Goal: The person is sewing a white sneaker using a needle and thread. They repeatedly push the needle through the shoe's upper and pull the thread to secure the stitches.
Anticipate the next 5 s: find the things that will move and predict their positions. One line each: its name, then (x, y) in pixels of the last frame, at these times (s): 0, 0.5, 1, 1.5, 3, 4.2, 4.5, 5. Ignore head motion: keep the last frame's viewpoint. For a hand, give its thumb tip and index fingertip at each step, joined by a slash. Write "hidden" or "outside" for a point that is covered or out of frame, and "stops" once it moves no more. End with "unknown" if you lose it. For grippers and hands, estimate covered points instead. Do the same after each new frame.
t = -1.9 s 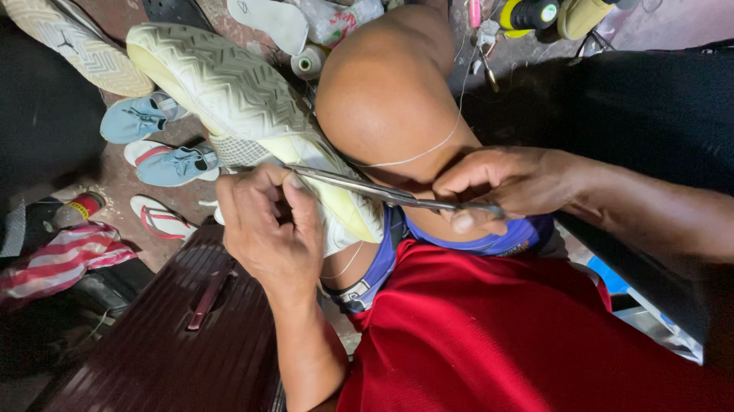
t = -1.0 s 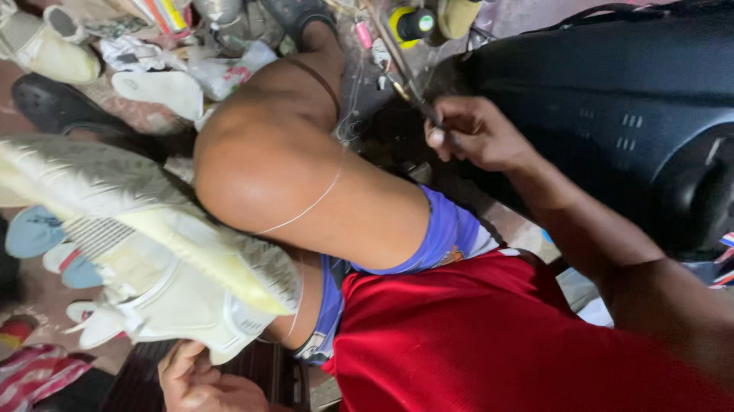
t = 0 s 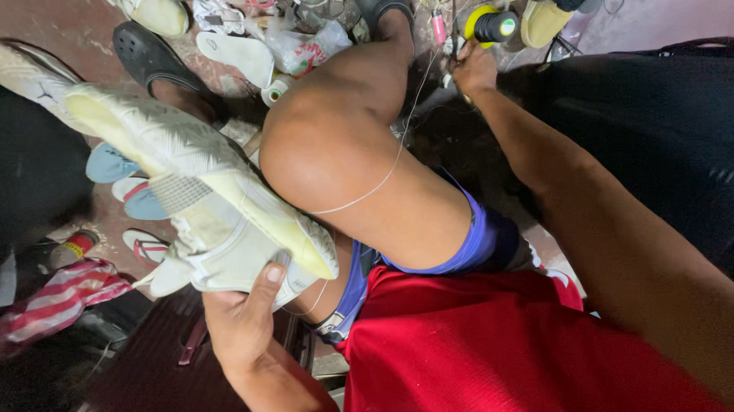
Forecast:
white sneaker: (206, 195) (196, 206) (227, 208) (257, 217) (260, 195) (265, 187) (266, 191) (268, 194)
sewing awl with yellowish handle: (464, 89) (438, 83) (447, 110) hidden (286, 238) hidden hidden hidden
left hand: (276, 270)/(256, 242) (268, 281)/(229, 238) (300, 280)/(275, 250) (309, 294)/(296, 261) (312, 264)/(299, 236) (328, 257)/(317, 235) (326, 255)/(313, 233) (323, 252)/(310, 236)
right hand: (429, 47)/(455, 38) (419, 74)/(446, 54) (419, 82)/(423, 81) (495, 69)/(479, 84) (337, 221)/(296, 211) (325, 232)/(311, 203) (327, 226)/(311, 203) (329, 223)/(314, 205)

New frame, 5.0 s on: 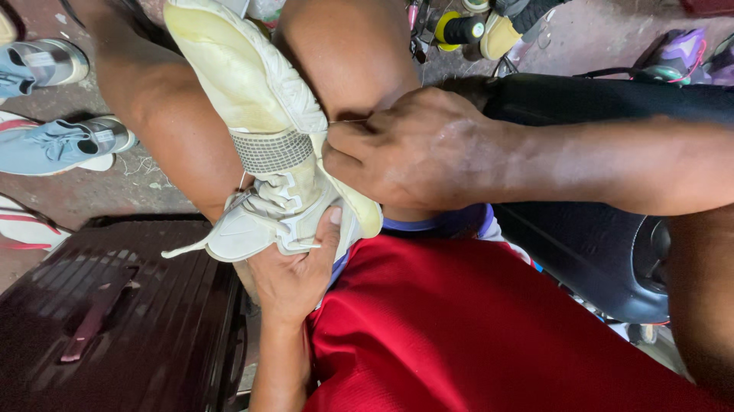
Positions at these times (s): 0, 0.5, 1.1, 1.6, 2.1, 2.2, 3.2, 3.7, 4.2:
white sneaker: (275, 140) (275, 150) (283, 162) (273, 165) (329, 145) (327, 144) (345, 144) (305, 169) (284, 158)
sewing awl with yellowish handle: hidden hidden hidden hidden (421, 120) (419, 114) (432, 108) (402, 131) (380, 145)
white sewing thread: (350, 120) (350, 120) (350, 120) (350, 120) (270, 292) (269, 301) (325, 244) (314, 262) hidden
left hand: (335, 214)/(321, 194) (322, 206)/(299, 181) (327, 210)/(304, 190) (328, 207)/(300, 188) (239, 285)/(235, 289) (237, 285)/(221, 285) (329, 247)/(299, 230) (289, 274)/(298, 267) (298, 220)/(296, 217)
right hand: (362, 176)/(350, 154) (342, 158)/(337, 142) (360, 172)/(346, 157) (341, 172)/(341, 156) (394, 126)/(395, 123) (395, 124)/(399, 120) (404, 118)/(411, 113) (366, 143)/(368, 131) (361, 173)/(350, 164)

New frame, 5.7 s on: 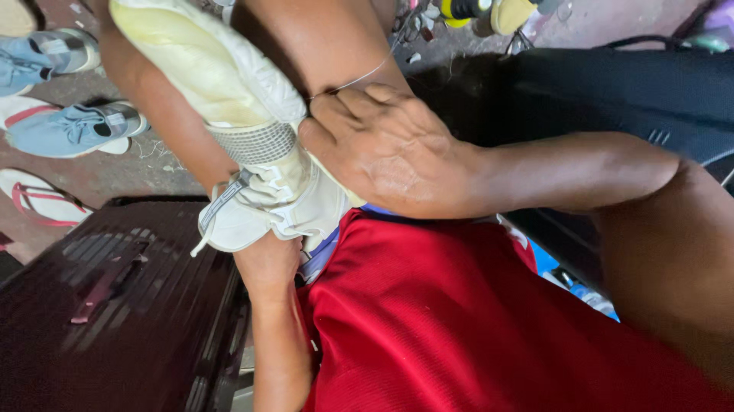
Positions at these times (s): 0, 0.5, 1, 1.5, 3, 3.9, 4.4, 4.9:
white sneaker: (258, 137) (256, 139) (250, 137) (244, 115) (254, 104) (275, 105) stops
sewing awl with yellowish handle: hidden hidden (354, 126) (379, 152) hidden hidden (470, 53) (528, 73)
white sewing thread: (361, 77) (321, 99) (328, 95) (351, 80) (392, 145) (330, 139) (365, 75) (312, 96)
left hand: (300, 190)/(284, 176) (292, 190)/(280, 189) (222, 277)/(197, 253) (314, 131)/(177, 106) (362, 143)/(355, 129) (279, 180)/(249, 155) (244, 189)/(194, 151) (280, 185)/(217, 139)
right hand: (331, 158)/(319, 132) (314, 157)/(336, 118) (365, 148)/(370, 117) (365, 143)/(361, 171) (440, 145)/(422, 135) (397, 138)/(390, 126) (445, 57)/(458, 56) (425, 140)/(427, 79)

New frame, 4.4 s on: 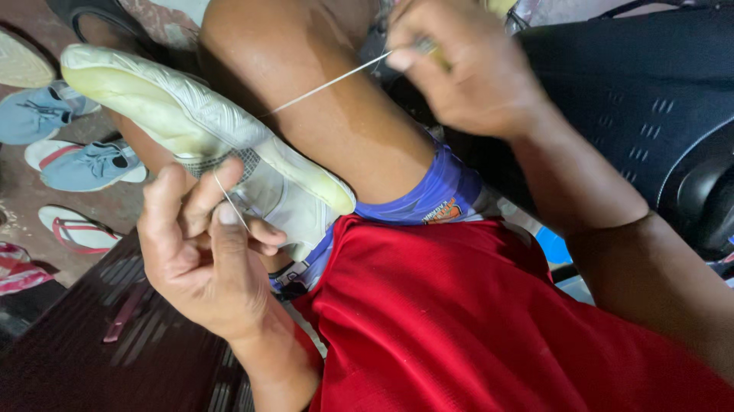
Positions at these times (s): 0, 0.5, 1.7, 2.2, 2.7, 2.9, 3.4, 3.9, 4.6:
white sneaker: (212, 137) (212, 137) (212, 137) (212, 137) (212, 137) (212, 137) (212, 137) (223, 155) (222, 167)
sewing awl with yellowish handle: (430, 50) (478, 65) (358, 165) hidden hidden hidden (405, 119) (327, 158) (335, 152)
white sewing thread: (327, 85) (275, 112) (324, 192) (327, 128) (343, 127) (321, 137) (345, 138) (305, 147) (302, 136)
left hand: (225, 205)/(175, 175) (259, 198)/(195, 162) (349, 203)/(274, 130) (365, 213)/(234, 130) (364, 205)/(216, 133) (363, 198)/(207, 126) (254, 263)/(248, 249) (258, 244)/(272, 259) (205, 248)/(196, 250)
right hand: (406, 57)/(418, 55) (389, 142)/(376, 84) (343, 189)/(340, 171) unknown

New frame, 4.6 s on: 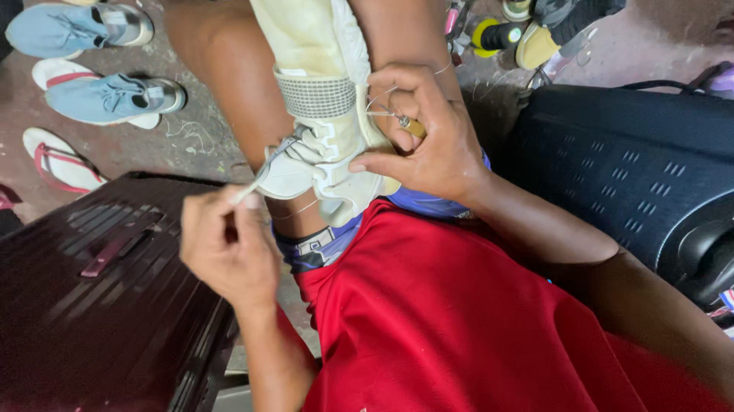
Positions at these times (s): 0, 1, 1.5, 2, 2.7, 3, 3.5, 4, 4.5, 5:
white sneaker: (319, 103) (314, 99) (301, 103) (310, 99) (302, 98) (308, 94) (291, 107) (292, 105) (299, 103) (315, 93)
sewing awl with yellowish handle: (409, 125) (405, 128) (425, 111) (451, 88) (380, 123) (488, 57) (378, 126) (378, 118) (378, 116) (367, 106)
white sewing thread: (378, 103) (389, 99) (409, 91) (445, 54) (435, 16) (441, 69) (462, 49) stops
left hand: (248, 191)/(239, 190) (325, 178)/(321, 170) (312, 173)/(308, 166) (330, 175)/(318, 158) (325, 196)/(313, 169) (359, 180)/(340, 157) (332, 177)/(311, 148) (336, 177)/(318, 150) (343, 178)/(330, 156) (357, 167)/(347, 149)
right hand: (352, 165)/(380, 79) (363, 172)/(373, 83) (387, 159)/(382, 71) (418, 105)/(426, 110) (331, 118)/(348, 112) (484, 14)/(461, 8) (400, 135)/(380, 114) (405, 128)/(374, 104) (403, 128)/(374, 102) (393, 125)/(382, 108)

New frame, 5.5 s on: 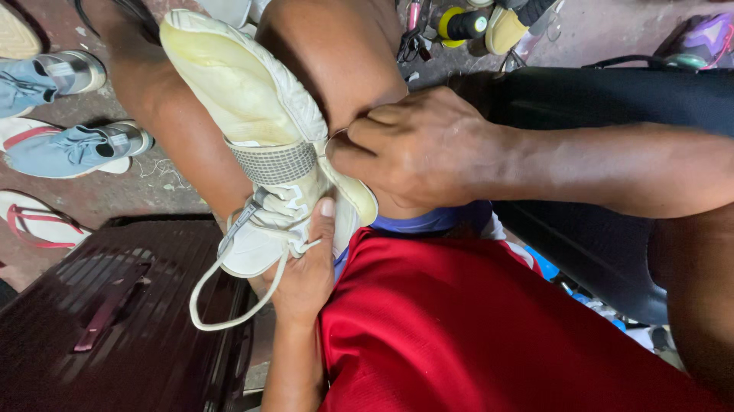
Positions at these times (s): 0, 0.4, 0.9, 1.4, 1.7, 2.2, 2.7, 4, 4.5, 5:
white sneaker: (273, 149) (272, 150) (277, 155) (295, 144) (289, 142) (269, 158) (262, 165) (266, 162) (285, 142) (285, 142)
sewing awl with yellowish handle: (338, 149) (349, 146) (362, 141) (376, 120) (379, 118) (336, 158) (332, 161) (374, 132) (394, 135) hidden
white sewing thread: (338, 133) (319, 176) (299, 223) (281, 263) (274, 290) hidden hidden (345, 158) (357, 148) (361, 156)
left hand: (329, 206)/(314, 193) (327, 202)/(313, 190) (221, 281)/(222, 280) (274, 262)/(264, 263) (244, 321)/(253, 309) (301, 218)/(307, 220) (289, 224)/(281, 216) (295, 231)/(296, 225) (289, 261)/(241, 269) (324, 181)/(314, 178)
right hand: (364, 175)/(340, 152) (336, 165)/(336, 144) (333, 154)/(330, 142) (349, 140)/(352, 132) (348, 138)/(347, 129) (348, 164)/(339, 154) (346, 162)/(337, 153) (357, 161)/(393, 126) (385, 162)/(411, 136) (366, 190)/(356, 145)

